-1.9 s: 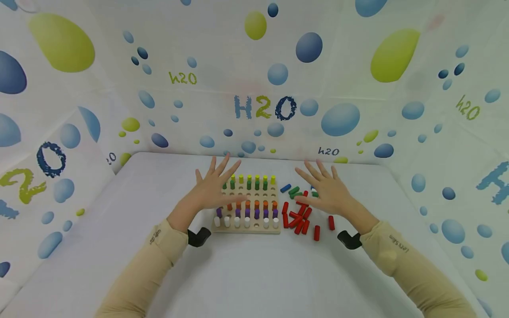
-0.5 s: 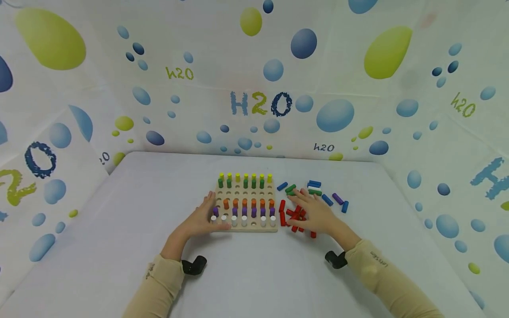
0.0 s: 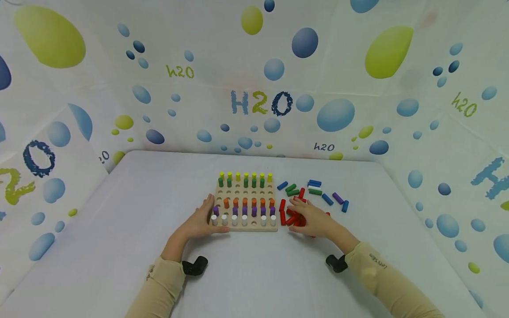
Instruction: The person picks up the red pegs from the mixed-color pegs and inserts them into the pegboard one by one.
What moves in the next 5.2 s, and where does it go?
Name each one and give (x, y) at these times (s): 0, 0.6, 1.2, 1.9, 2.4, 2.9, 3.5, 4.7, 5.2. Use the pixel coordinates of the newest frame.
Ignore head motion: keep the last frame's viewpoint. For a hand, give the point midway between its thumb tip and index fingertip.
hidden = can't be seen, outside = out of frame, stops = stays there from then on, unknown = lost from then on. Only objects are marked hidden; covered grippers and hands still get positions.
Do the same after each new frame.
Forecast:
red wooden peg: (291, 221) (292, 219) (292, 222) (293, 217) (292, 212) (294, 201) (288, 191) (256, 185) (241, 182)
right hand: (282, 218) (282, 222) (283, 226) (283, 221) (284, 214) (287, 201) (281, 191) (250, 184) (234, 181)

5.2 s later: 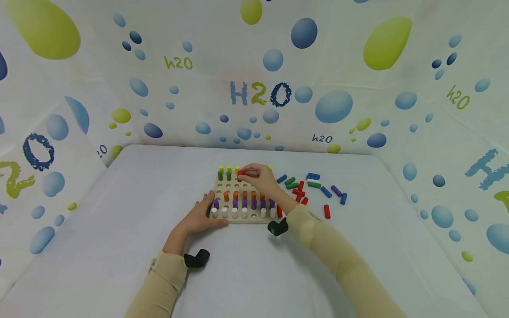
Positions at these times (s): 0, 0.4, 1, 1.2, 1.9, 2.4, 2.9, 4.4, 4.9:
red wooden peg: (240, 176) (233, 177) (222, 175) (221, 176) (221, 179) stops
right hand: (233, 174) (227, 174) (215, 173) (215, 174) (213, 177) (213, 178) (214, 180) (230, 173) (246, 175)

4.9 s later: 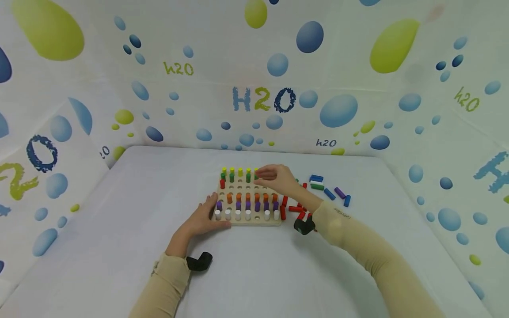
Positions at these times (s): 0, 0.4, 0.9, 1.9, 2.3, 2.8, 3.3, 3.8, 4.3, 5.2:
red wooden peg: (285, 201) (285, 201) (285, 201) (285, 201) (285, 201) (284, 203) (284, 203) (288, 198) (291, 193) (287, 179)
right hand: (250, 177) (261, 179) (275, 184) (281, 194) (278, 199) (277, 203) (278, 205) (283, 206) (283, 194) (280, 175)

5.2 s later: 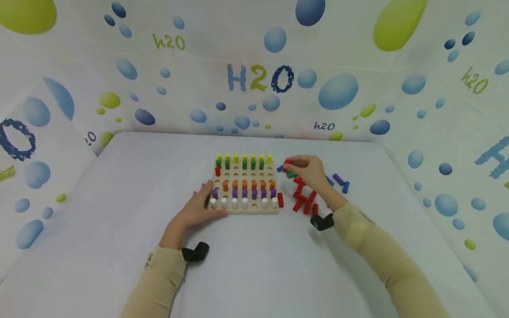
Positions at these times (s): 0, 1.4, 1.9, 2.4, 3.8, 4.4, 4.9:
red wooden peg: (286, 166) (250, 160) (233, 161) (227, 166) (226, 168) stops
right hand: (279, 163) (242, 157) (225, 159) (218, 164) (219, 167) (223, 165) (232, 165)

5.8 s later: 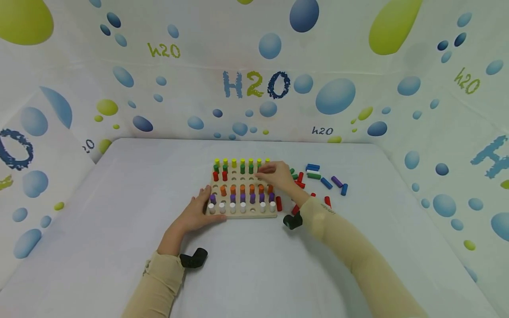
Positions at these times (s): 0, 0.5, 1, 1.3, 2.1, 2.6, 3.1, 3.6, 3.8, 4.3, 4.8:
red wooden peg: (301, 185) hidden hidden hidden (298, 183) (295, 184) (295, 181) (295, 178) (291, 180) (286, 178) (275, 176)
right hand: (251, 173) (269, 175) (282, 177) (285, 178) (287, 186) (286, 187) (286, 183) (287, 178) (285, 175) (279, 175) (269, 172)

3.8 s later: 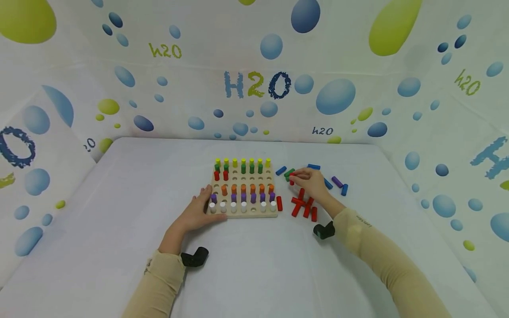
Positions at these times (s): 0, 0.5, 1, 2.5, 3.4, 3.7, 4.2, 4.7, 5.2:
red wooden peg: (292, 180) (286, 178) (276, 176) (244, 179) (235, 175) stops
right hand: (285, 176) (279, 175) (269, 172) (236, 175) (228, 172) (228, 173) (227, 175) (227, 173) (234, 171)

